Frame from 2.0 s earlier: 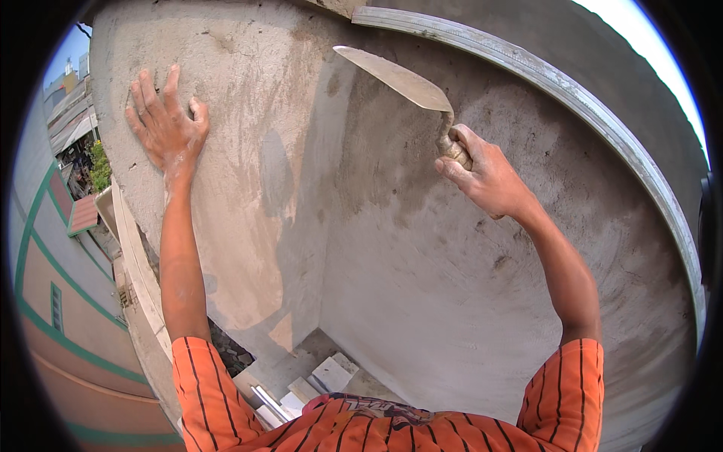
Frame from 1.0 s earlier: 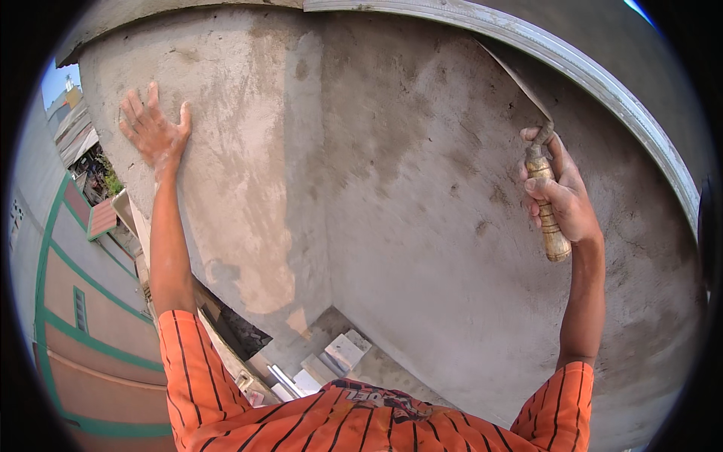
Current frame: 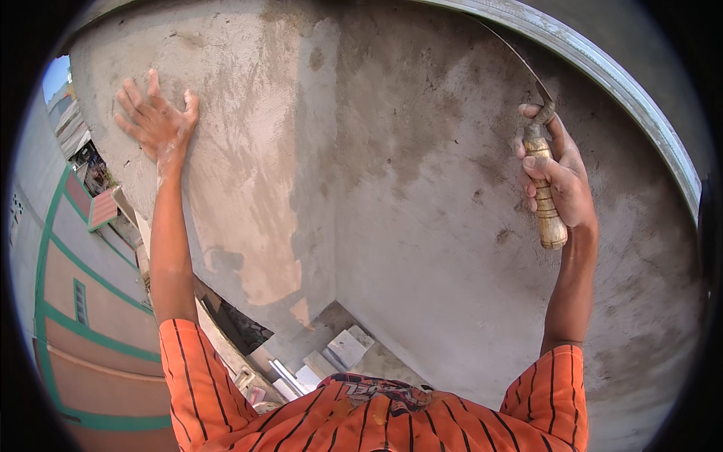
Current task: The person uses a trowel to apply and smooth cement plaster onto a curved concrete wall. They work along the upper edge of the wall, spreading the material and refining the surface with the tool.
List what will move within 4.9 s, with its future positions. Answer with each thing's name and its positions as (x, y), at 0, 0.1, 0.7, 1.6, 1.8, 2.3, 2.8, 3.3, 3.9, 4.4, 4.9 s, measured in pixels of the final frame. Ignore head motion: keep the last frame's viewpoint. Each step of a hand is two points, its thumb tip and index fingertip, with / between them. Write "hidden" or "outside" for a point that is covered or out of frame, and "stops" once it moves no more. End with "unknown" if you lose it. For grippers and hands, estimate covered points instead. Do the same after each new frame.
steel trowel with wooden handle: (546, 113) (548, 118) (513, 88) (502, 82) (506, 86) (443, 46) (441, 49) (392, 34) (565, 117) (573, 138) (530, 262)
left hand: (190, 92)/(158, 67) (189, 93)/(156, 68) (192, 91)/(160, 66) (191, 92)/(160, 68) (189, 92)/(158, 69) (192, 90)/(163, 67) (189, 90)/(156, 75) (193, 88)/(150, 80) (188, 93)/(159, 69) (186, 93)/(157, 69) (508, 280)/(490, 233)
right hand: (530, 165)/(523, 113) (533, 170)/(526, 117) (510, 141)/(500, 94) (496, 129)/(485, 80) (495, 129)/(483, 80) (443, 90)/(434, 52) (428, 86)/(421, 52) (393, 67)/(384, 38) (565, 166)/(554, 115) (570, 198)/(556, 142) (546, 312)/(537, 279)

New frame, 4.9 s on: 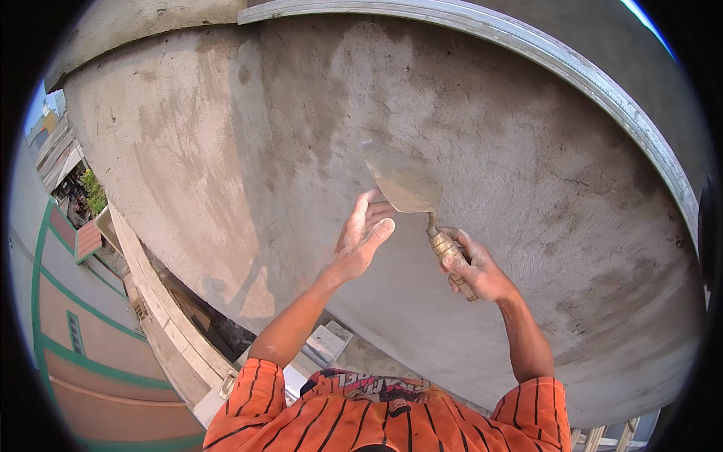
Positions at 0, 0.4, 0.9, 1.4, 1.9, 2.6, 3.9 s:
steel trowel with wooden handle: (423, 206) (553, 177) (587, 192) (579, 159) (552, 131) (561, 151) (505, 107)
left hand: (389, 219)/(380, 186) (555, 233)/(553, 209) (589, 220)/(580, 210) (591, 203)/(586, 212) (569, 180)/(568, 198) (560, 190)/(562, 208) (502, 147)/(515, 174)
right hand: (445, 249)/(443, 225) (561, 247)/(533, 213) (582, 276)/(579, 212) (577, 238)/(575, 191) (552, 218)/(557, 175) (544, 224)/(550, 186) (494, 188)/(505, 152)

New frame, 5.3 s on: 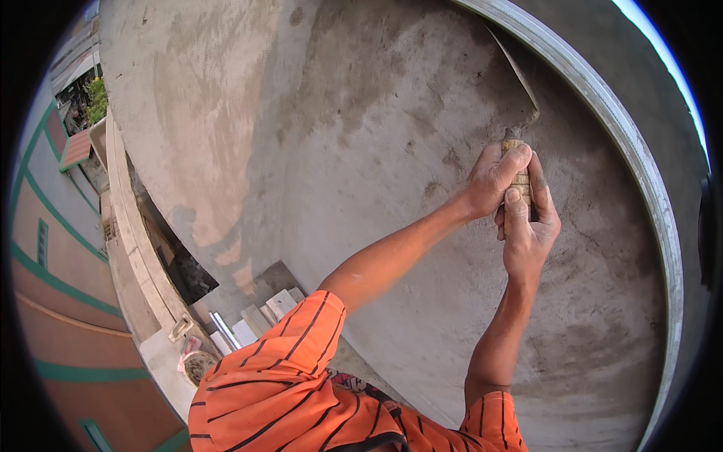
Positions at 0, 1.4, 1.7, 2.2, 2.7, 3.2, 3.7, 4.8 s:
steel trowel with wooden handle: (532, 115) (560, 137) (559, 128) (598, 261) (439, 353) (461, 312) (396, 263) (386, 249)
left hand: (529, 153)/(532, 186) (545, 166)/(546, 196) (544, 152)/(545, 183) (561, 317)/(557, 301) (434, 142)/(418, 134) outside outside outside
right hand: (510, 188)/(528, 161) (527, 207)/(543, 178) (532, 198)/(546, 167) (547, 320)/(569, 292) (409, 391)/(415, 379) (417, 351)/(422, 335) (363, 307)/(369, 294) (350, 294)/(357, 282)

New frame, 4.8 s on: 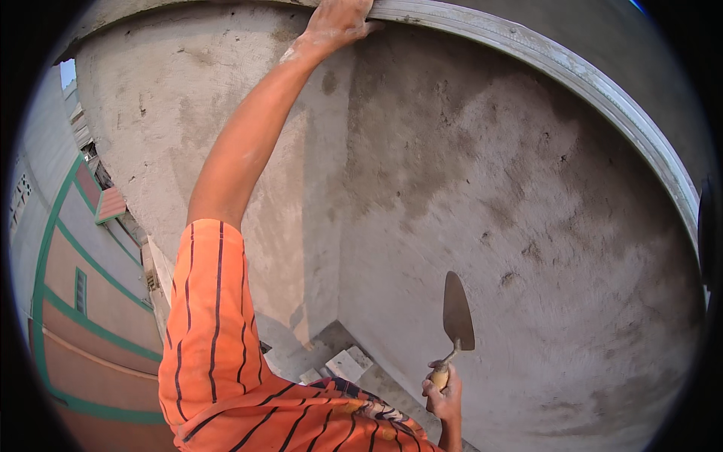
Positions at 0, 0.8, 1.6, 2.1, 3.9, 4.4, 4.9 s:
steel trowel with wooden handle: (459, 333) (451, 338) (453, 344) (448, 338) (304, 12) (279, 23) (274, 244)
left hand: (368, 14)/outside (371, 14)/outside (351, 9)/outside (354, 11)/outside unknown
right hand: (425, 383)/(431, 369) (420, 385)/(426, 372) (420, 392)/(427, 377) (417, 385)/(422, 371) (387, 3)/outside (364, 15)/outside (325, 210)/(324, 191)

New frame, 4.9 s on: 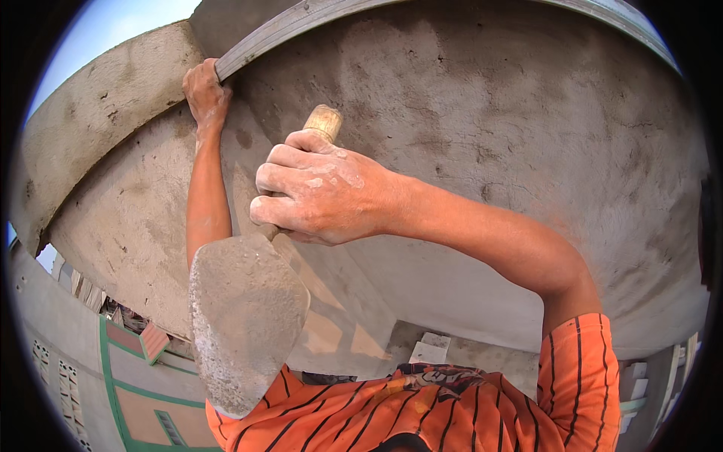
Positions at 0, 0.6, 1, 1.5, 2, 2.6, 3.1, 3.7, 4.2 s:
steel trowel with wooden handle: (260, 271) (443, 320) (474, 318) (489, 337) (550, 211) (668, 262) (691, 213) (563, 276) (637, 238)
left hand: (222, 81)/(219, 62) (240, 68)/(237, 49) (259, 67)/(233, 30) (420, 347)/(411, 331) (429, 328)/(424, 319) (430, 369)/(431, 358) (426, 334)/(423, 329) (574, 314)/(574, 301) (649, 284)/(648, 275)
right hand: (285, 227)/(271, 214) (453, 340)/(456, 331) (481, 341)/(486, 338) (490, 364)/(500, 362) (558, 249)/(569, 243) (645, 281)/(646, 274) (664, 253)/(670, 231) (579, 329)/(587, 293) (637, 319)/(649, 286)

